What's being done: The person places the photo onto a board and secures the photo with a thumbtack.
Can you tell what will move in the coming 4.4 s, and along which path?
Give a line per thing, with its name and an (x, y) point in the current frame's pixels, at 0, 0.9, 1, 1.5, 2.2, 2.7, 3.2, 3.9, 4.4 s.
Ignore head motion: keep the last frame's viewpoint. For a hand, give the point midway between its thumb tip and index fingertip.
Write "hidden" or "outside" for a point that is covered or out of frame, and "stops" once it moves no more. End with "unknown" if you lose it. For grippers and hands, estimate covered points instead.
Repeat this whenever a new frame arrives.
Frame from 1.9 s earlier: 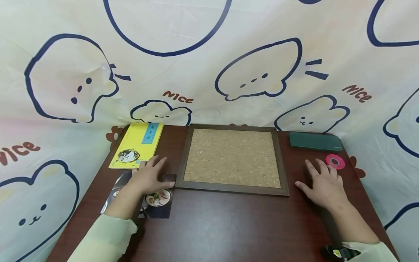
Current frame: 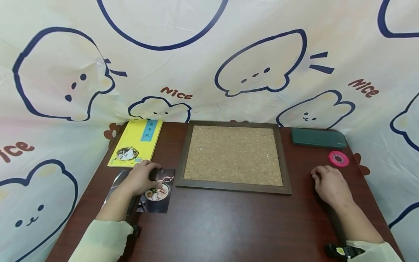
ramen bowl photo: (156, 191) (157, 190) (157, 189) (157, 188) (158, 186) (159, 182) (173, 171) (187, 160) (194, 153)
small metal thumbtack: (313, 175) (309, 174) (309, 173) (306, 171) (300, 167) (294, 162) (288, 159) (274, 152) (259, 148)
left hand: (158, 177) (157, 174) (157, 174) (155, 171) (152, 164) (155, 163) (164, 156) (175, 148) (182, 142)
right hand: (310, 175) (307, 174) (306, 174) (304, 172) (297, 167) (292, 163) (285, 158) (271, 151) (254, 147)

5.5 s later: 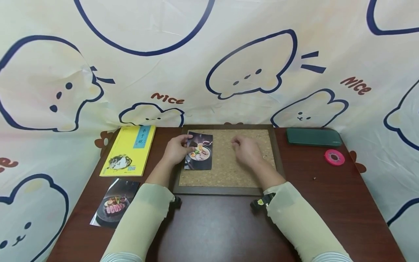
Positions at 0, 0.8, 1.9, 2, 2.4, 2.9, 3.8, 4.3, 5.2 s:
small metal thumbtack: (233, 143) (218, 138) (204, 136) (203, 136) (203, 135) (202, 135) (201, 135) (201, 135) hidden
right hand: (228, 142) (215, 138) (201, 136) (201, 135) (200, 135) (198, 137) (197, 135) (198, 138) (197, 139)

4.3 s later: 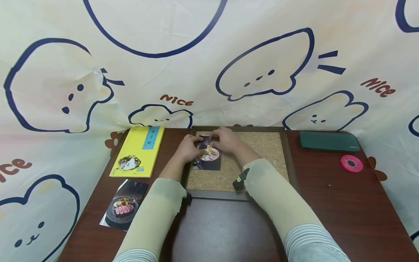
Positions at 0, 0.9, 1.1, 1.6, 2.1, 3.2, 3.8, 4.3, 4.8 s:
left hand: (200, 146) (200, 146) (200, 146) (200, 146) (199, 144) (202, 155) (196, 163) (182, 170) (158, 175)
right hand: (206, 139) (205, 140) (205, 141) (207, 141) (212, 145) (240, 156) (263, 168) (288, 176) (309, 182)

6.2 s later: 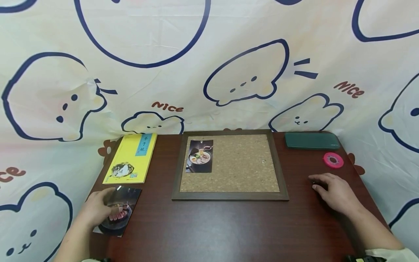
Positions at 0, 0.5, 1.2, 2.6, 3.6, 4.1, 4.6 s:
sliced steak photo: (118, 212) (117, 212) (120, 211) (141, 193) (159, 184) (170, 180) (183, 175)
small metal thumbtack: (314, 181) (313, 181) (311, 183) (304, 176) (288, 170) (282, 168) (274, 165)
left hand: (113, 199) (113, 202) (113, 199) (128, 184) (149, 173) (159, 169) (171, 165)
right hand: (307, 182) (307, 182) (307, 183) (301, 177) (286, 170) (280, 168) (271, 165)

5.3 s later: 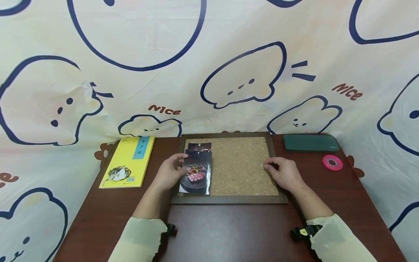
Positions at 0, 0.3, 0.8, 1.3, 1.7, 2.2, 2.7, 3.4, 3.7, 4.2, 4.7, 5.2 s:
sliced steak photo: (196, 172) (203, 171) (212, 167) (221, 162) (228, 161) (236, 161) (239, 159) stops
small metal thumbtack: (264, 164) (261, 162) (258, 159) (253, 154) (247, 152) (242, 148) (241, 145) (239, 144) stops
left hand: (185, 163) (191, 161) (200, 158) (210, 154) (217, 152) (224, 152) (227, 152) stops
right hand: (261, 165) (258, 162) (254, 159) (249, 155) (244, 151) (239, 148) (237, 145) stops

